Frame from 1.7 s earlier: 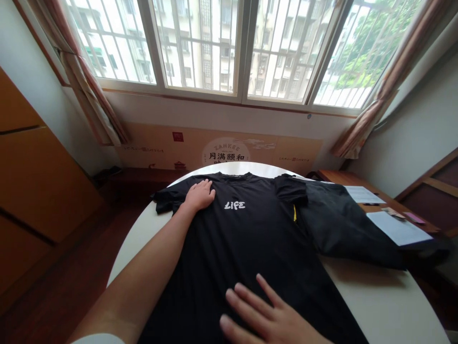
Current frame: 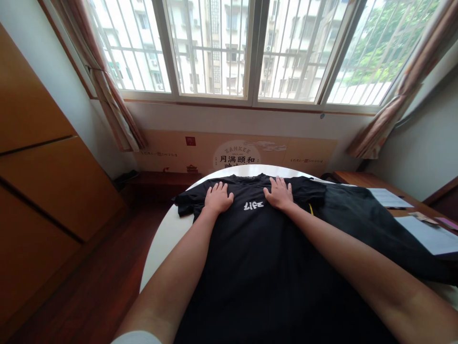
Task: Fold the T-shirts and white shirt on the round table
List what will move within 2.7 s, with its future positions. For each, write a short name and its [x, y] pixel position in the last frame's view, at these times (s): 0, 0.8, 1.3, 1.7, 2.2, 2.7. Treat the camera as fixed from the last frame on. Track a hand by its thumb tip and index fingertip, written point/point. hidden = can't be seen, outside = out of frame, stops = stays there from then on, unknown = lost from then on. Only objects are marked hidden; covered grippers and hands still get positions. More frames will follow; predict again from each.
black T-shirt with white and yellow print: [258, 256] [260, 253] [259, 254] [258, 254] [258, 252] [258, 245]
left hand: [232, 193]/[226, 184] [232, 192]/[225, 183] [232, 192]/[226, 183] [232, 192]/[226, 183] [232, 192]/[225, 183] [234, 184]/[232, 178]

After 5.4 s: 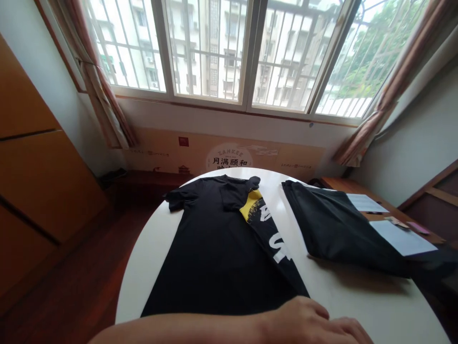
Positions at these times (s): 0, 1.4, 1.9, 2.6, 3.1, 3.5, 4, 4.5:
black T-shirt with white and yellow print: hidden [234, 270] [232, 272] [229, 254] [235, 236] [242, 237] [249, 231] [247, 231]

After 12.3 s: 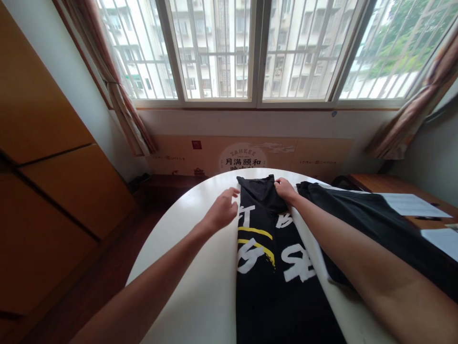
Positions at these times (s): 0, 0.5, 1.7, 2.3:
black T-shirt with white and yellow print: [273, 258] [269, 246] [269, 250] [269, 250]
left hand: [235, 201]/[240, 193] [237, 176]/[240, 171] [261, 201]/[252, 188] [255, 188]/[246, 184]

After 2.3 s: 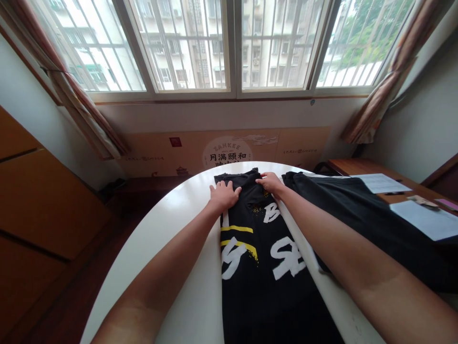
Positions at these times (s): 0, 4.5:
black T-shirt with white and yellow print: [260, 248] [264, 310]
left hand: [241, 186]/[231, 182] outside/[274, 342]
right hand: [253, 176]/[255, 177] outside/[288, 319]

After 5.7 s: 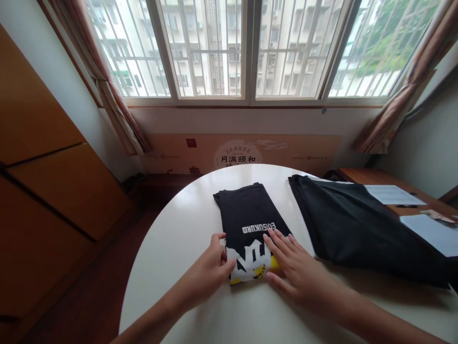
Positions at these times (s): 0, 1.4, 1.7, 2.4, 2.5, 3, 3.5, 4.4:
black T-shirt with white and yellow print: [250, 229] [262, 244] [260, 249] [268, 293] [272, 292] [390, 229] [358, 215] [359, 220]
right hand: [265, 276]/[261, 240] [240, 308]/[233, 257] [275, 226]/[272, 217] [273, 226]/[273, 228] [281, 225]/[277, 224] [403, 174]/[389, 175] [341, 207]/[342, 197] [270, 264]/[274, 271]

